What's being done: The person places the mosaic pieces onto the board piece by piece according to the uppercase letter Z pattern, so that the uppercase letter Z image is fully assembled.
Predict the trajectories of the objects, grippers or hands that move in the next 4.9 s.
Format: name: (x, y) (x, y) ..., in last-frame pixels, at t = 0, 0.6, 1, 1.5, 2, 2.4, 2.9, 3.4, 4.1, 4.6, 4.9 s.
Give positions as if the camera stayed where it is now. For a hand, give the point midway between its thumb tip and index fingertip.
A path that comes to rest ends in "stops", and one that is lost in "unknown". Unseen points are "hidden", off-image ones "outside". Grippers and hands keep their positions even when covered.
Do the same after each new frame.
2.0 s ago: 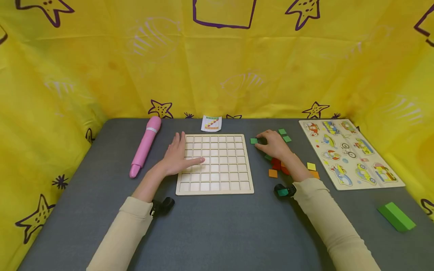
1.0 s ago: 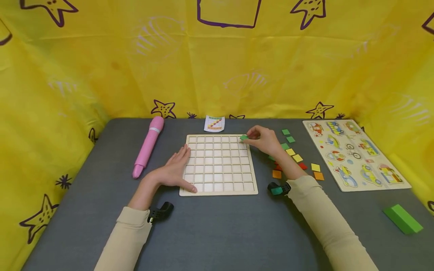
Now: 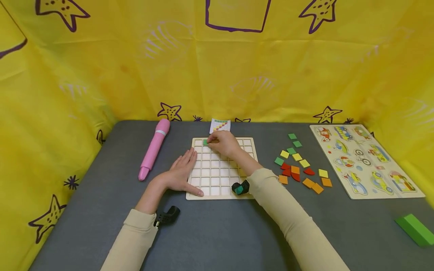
green square tile: (279, 161) (279, 161) (279, 161) (279, 161) (279, 161) (273, 159) (266, 155) (219, 143) (214, 142) stops
right hand: (205, 144) (211, 144) (205, 142) (247, 146) (274, 158) (269, 159) (264, 155) (218, 144) (216, 144) (271, 133) (288, 135)

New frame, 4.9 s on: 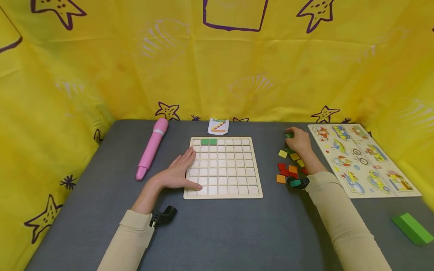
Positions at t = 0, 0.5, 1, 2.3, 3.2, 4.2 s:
green square tile: (290, 135) (283, 138) (261, 135) (221, 142) stops
green square tile: (288, 150) (288, 150) (288, 150) (288, 150) (289, 150) (258, 141)
right hand: (286, 134) (281, 138) (261, 136) (222, 141) (285, 150) (258, 141)

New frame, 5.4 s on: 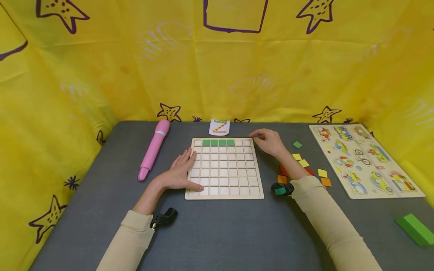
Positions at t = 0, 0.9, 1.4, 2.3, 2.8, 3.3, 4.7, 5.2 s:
green square tile: (297, 145) (286, 143) (261, 140) (238, 143) stops
red quarter-circle tile: (282, 167) (282, 167) (282, 167) (282, 167) (282, 167) (282, 167) (250, 151) (240, 148)
right hand: (251, 137) (285, 142) (259, 139) (236, 143) (265, 141) (283, 160) (248, 153) (237, 149)

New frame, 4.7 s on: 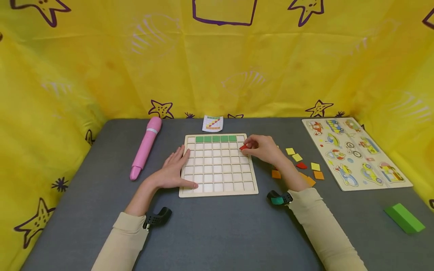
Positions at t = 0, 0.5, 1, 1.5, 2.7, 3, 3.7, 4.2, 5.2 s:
red quarter-circle tile: (243, 148) (233, 145) stops
yellow square tile: (274, 149) (274, 149) (274, 149) hidden (260, 148) (243, 146) (224, 145) stops
red quarter-circle tile: (279, 168) (279, 168) (279, 168) (279, 168) (279, 168) (279, 168) (279, 168) (279, 168) (272, 161)
right hand: (242, 149) (231, 145) (234, 142) (264, 145) (260, 149) (242, 149) (223, 148) (245, 150) (270, 161)

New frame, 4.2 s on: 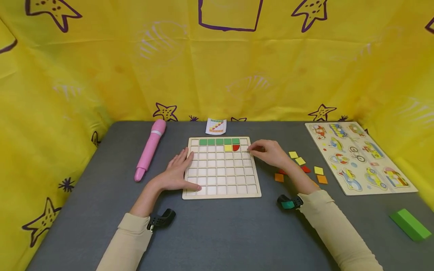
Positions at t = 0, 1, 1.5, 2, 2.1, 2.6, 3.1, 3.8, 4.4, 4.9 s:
red quarter-circle tile: (281, 172) (275, 164) (272, 165) (267, 163) (263, 160) (234, 154) (228, 155) stops
yellow square tile: (293, 154) (293, 154) (293, 154) (293, 154) (293, 154) (293, 154) (293, 154) (293, 154) (279, 153) (260, 152)
right hand: (248, 152) (273, 164) (271, 165) (265, 165) (260, 163) (231, 156) (226, 154) (284, 154) (278, 154) (260, 152)

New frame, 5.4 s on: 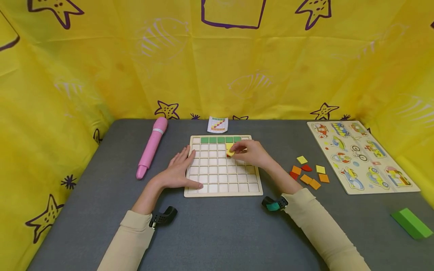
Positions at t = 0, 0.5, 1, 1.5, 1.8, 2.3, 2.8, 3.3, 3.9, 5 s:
yellow square tile: (231, 153) (221, 153) stops
red quarter-circle tile: (294, 175) (294, 175) (294, 175) (294, 176) (288, 173) (279, 162) (272, 161) (237, 161) (221, 161) (222, 161)
right hand: (230, 155) (222, 155) (262, 160) (293, 176) (289, 174) (279, 163) (268, 164) (233, 164) (219, 161) (292, 157)

